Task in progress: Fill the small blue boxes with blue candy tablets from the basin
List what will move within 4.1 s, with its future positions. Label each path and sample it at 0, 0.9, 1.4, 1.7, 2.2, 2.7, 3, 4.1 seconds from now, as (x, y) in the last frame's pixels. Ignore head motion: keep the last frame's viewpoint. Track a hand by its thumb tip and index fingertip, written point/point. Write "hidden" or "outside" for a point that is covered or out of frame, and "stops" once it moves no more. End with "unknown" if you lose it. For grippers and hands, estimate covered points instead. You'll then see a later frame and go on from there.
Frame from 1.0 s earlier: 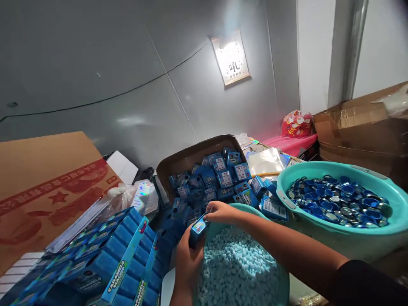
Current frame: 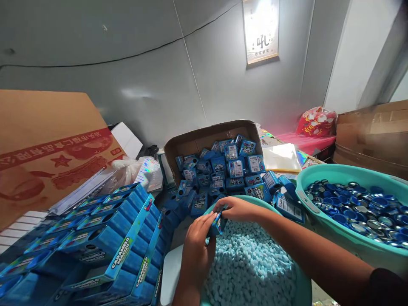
small blue candy box: (217, 224) (203, 230) (198, 224) (184, 233) (169, 257) (176, 260) stops
handful of light blue candy tablets: hidden hidden (224, 226) (226, 226) (227, 237) (233, 243) (231, 241) (184, 238)
left hand: (213, 233)/(218, 214) (197, 226)/(196, 219) (194, 220)/(192, 215) (179, 230)/(178, 227) (175, 261)/(165, 252) outside outside outside
right hand: (222, 215)/(213, 214) (214, 216)/(220, 221) (222, 229)/(226, 228) (223, 236)/(227, 233) (229, 255)/(227, 243) (240, 253)/(231, 250) (235, 247)/(230, 247) (186, 243)/(178, 244)

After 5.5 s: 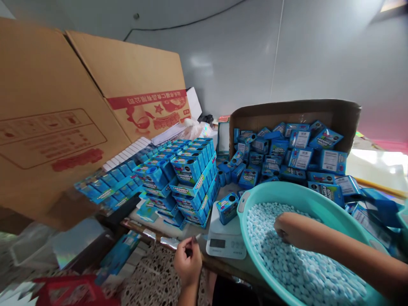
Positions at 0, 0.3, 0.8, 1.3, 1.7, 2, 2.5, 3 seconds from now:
right hand: (288, 241)/(286, 245) (282, 230)/(280, 237) (238, 196)/(236, 200) (244, 194)/(236, 192) (318, 238)/(296, 217) (317, 244)/(305, 226) (314, 245)/(310, 252) (268, 193)/(267, 199)

